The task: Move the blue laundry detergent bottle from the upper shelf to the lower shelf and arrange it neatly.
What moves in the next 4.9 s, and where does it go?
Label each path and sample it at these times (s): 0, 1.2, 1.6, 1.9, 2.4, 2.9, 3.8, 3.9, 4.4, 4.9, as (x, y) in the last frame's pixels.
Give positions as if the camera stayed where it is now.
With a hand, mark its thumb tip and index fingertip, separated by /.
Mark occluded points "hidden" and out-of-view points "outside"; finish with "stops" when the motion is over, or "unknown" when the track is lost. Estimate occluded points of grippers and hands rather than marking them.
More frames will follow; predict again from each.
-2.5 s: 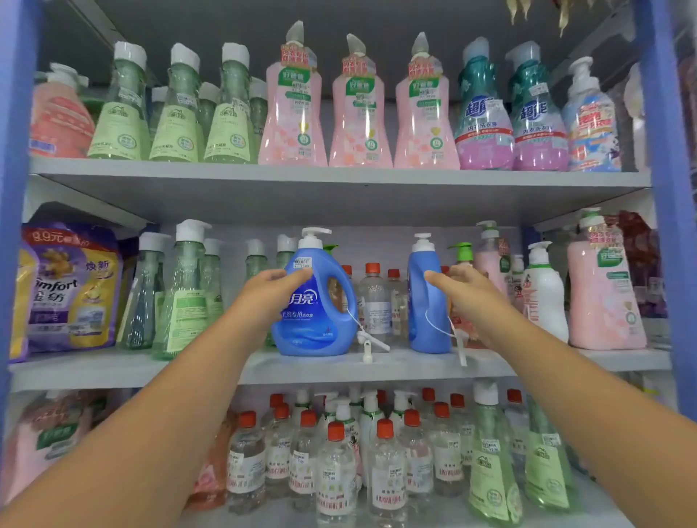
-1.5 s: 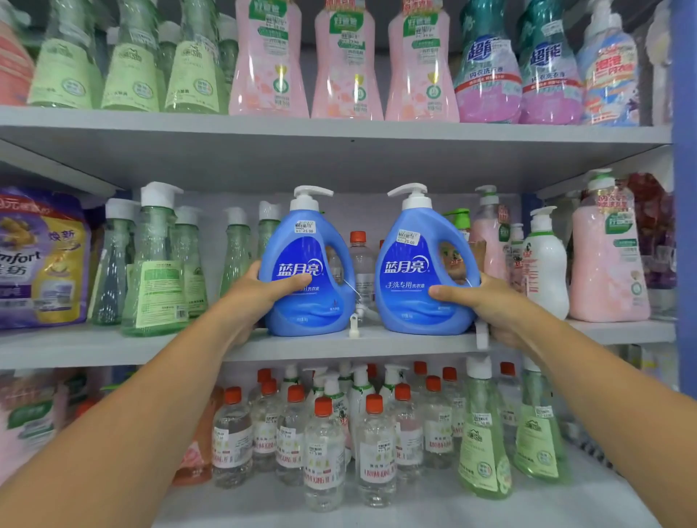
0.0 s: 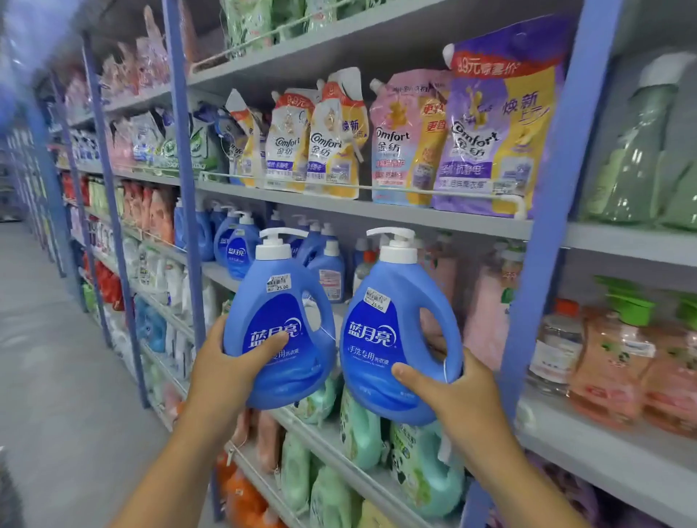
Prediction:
blue pump detergent bottle: (279, 330) (293, 275) (300, 262) stops
blue pump detergent bottle: (399, 340) (362, 297) (368, 295) stops
blue pump detergent bottle: (225, 236) (225, 236) (225, 236) (225, 236) (225, 236) (232, 239) (265, 241) (272, 242) (273, 236) hidden
left hand: (292, 335)/(260, 311) (288, 282)/(290, 265) (274, 261)/(277, 251) (240, 244)/(229, 233) (237, 236)/(242, 232) (236, 233)/(232, 219) (263, 235)/(265, 226) (269, 236)/(270, 226) (261, 233)/(264, 234) (266, 249)/(261, 231)
right hand: (394, 370)/(412, 342) (328, 300)/(354, 289) (295, 255)/(314, 242) (288, 256)/(320, 238) (248, 233)/(270, 220) (249, 222)/(257, 212) (277, 239)/(293, 228) (278, 239)/(294, 229) (272, 243)/(284, 234) (249, 230)/(251, 226)

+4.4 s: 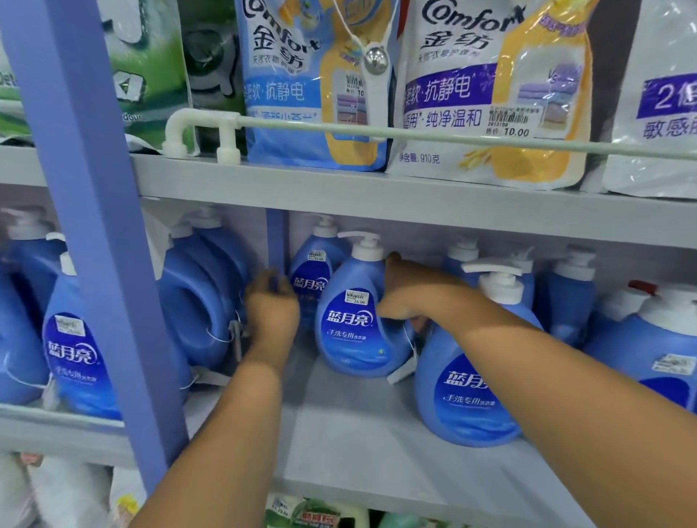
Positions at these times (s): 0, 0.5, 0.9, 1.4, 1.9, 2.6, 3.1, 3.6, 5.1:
blue pump detergent bottle: (477, 372) (477, 372) (445, 365) (327, 338) (312, 318) (333, 291) stops
blue pump detergent bottle: (363, 316) (326, 298) (330, 297) (348, 274) stops
blue pump detergent bottle: (458, 267) (458, 267) (458, 267) (458, 267) (443, 314) (417, 374) (305, 359) (301, 353) (297, 353)
blue pump detergent bottle: (524, 283) (524, 283) (524, 283) (524, 283) (524, 283) (524, 283) (502, 327) (463, 319) (413, 295)
left hand: (283, 278)/(285, 277) (325, 318)/(280, 272) (348, 322)/(284, 269) (340, 346)/(294, 281) (337, 347)/(264, 279) (471, 449)/(382, 329) (286, 362)/(258, 312) (328, 402)/(238, 321) (346, 402)/(288, 339)
right hand: (379, 311)/(390, 279) (500, 336)/(496, 320) (434, 378)/(465, 300) (348, 340)/(358, 300) (426, 265)/(467, 242) (429, 348)/(425, 296) (499, 306)/(513, 280) (448, 297)/(461, 265) (433, 296)/(444, 285)

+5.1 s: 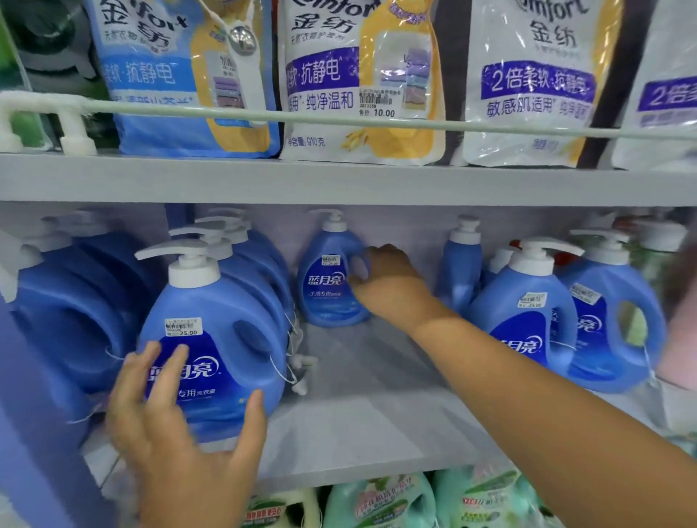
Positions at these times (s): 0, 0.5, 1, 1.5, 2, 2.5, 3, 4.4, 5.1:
blue pump detergent bottle: (523, 321) (518, 339) (357, 317) (338, 290) (322, 265) stops
blue pump detergent bottle: (333, 278) (382, 284) (382, 284) hidden hidden hidden hidden hidden hidden
blue pump detergent bottle: (460, 272) (460, 272) (465, 299) (461, 316) (447, 325) (382, 321) (343, 313) (349, 318) (349, 318)
left hand: (269, 390)/(199, 340) (536, 339)/(510, 283) (367, 313)/(342, 283) (338, 283)/(319, 251) (370, 312)/(353, 282) (208, 389)/(190, 358) (239, 383)/(140, 325) (138, 327)/(176, 331) (128, 323)/(168, 324)
right hand: (353, 276)/(362, 264) (528, 329)/(536, 287) (444, 266)/(483, 235) (443, 280)/(451, 241) (447, 291)/(428, 256) (385, 312)/(385, 267) (335, 343)/(373, 256) (447, 365)/(438, 360) (263, 247)/(260, 237)

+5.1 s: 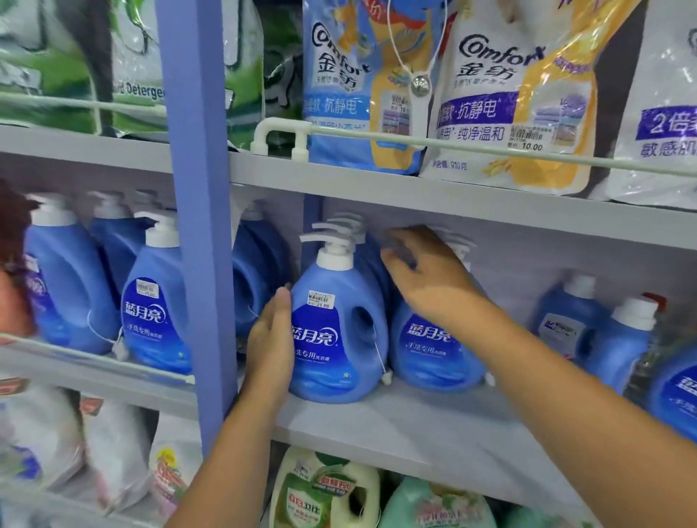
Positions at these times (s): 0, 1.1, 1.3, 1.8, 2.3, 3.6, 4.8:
blue pump detergent bottle: (677, 392) (677, 392) (677, 392) (677, 392) outside (446, 353) (446, 353)
small blue bottle with white cap: (619, 348) (619, 348) (619, 348) (619, 348) (619, 348) (619, 348) (653, 403)
small blue bottle with white cap: (566, 321) (566, 321) (566, 321) (566, 321) (566, 321) (566, 321) (639, 334)
left hand: (275, 288)/(299, 297) (329, 324)/(304, 294) (332, 327)/(302, 295) (336, 327)/(286, 285) (364, 336)/(312, 295) (476, 396)/(468, 356) (643, 401)/(614, 372)
right hand: (386, 249)/(383, 241) (382, 241)/(384, 249) (462, 319)/(512, 283) (505, 357)/(555, 313) outside (552, 360)/(577, 321) (633, 274)/(609, 289)

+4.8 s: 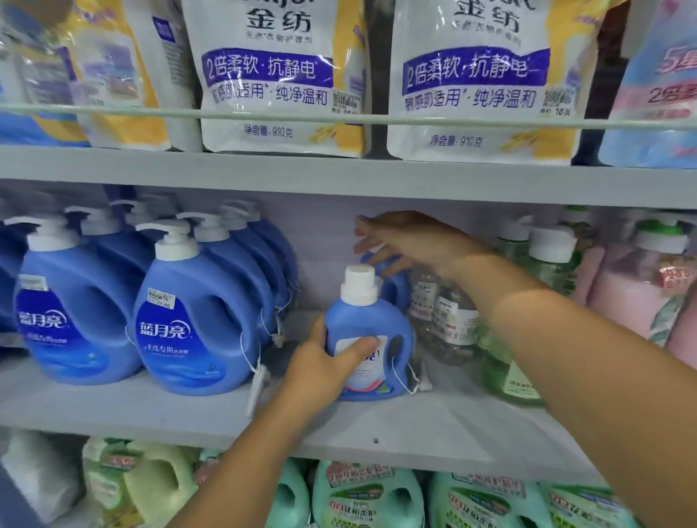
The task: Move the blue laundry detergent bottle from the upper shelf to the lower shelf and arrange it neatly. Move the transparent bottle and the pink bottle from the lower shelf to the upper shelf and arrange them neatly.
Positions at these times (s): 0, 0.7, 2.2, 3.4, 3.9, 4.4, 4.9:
small blue bottle with white cap: (368, 343) (365, 336) (372, 336) (361, 324) stops
small blue bottle with white cap: (390, 281) (375, 274) (386, 276) (359, 282) stops
clear bottle with red cap: (455, 316) (455, 316) (455, 316) (455, 344) (412, 382) (381, 369) (388, 371)
clear bottle with red cap: (424, 299) (424, 299) (424, 299) (424, 299) (434, 291) (437, 298) (479, 373)
left hand: (371, 342)/(354, 320) (354, 340)/(355, 328) (361, 351)/(351, 319) (512, 390)/(456, 323) (461, 419)/(414, 335) (408, 407)/(371, 329) (416, 415)/(387, 355)
right hand: (357, 224)/(359, 242) (370, 257)/(358, 252) (366, 266)/(367, 261) (461, 297)/(469, 301) (427, 264)/(437, 270) (446, 254)/(452, 261) (443, 379)/(480, 331)

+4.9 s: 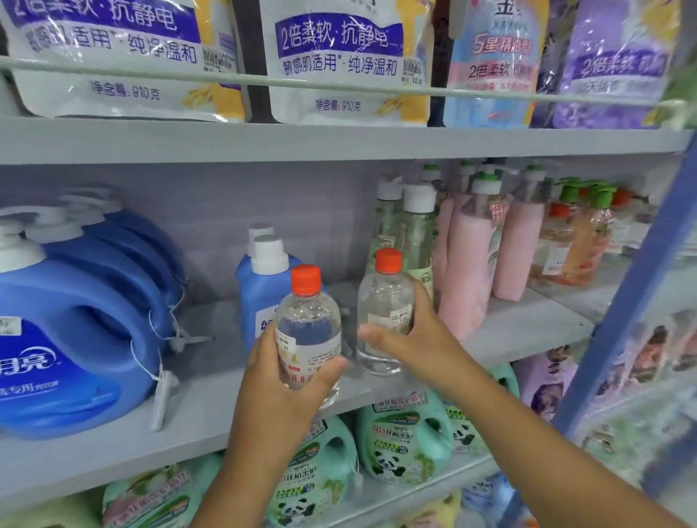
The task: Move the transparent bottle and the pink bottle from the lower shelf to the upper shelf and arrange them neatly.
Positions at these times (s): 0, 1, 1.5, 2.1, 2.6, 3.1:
clear bottle with red cap: (307, 337) outside outside outside outside outside
clear bottle with red cap: (384, 314) outside outside outside outside outside
left hand: (342, 363)/(306, 320) outside unknown
right hand: (358, 327)/(380, 279) outside unknown

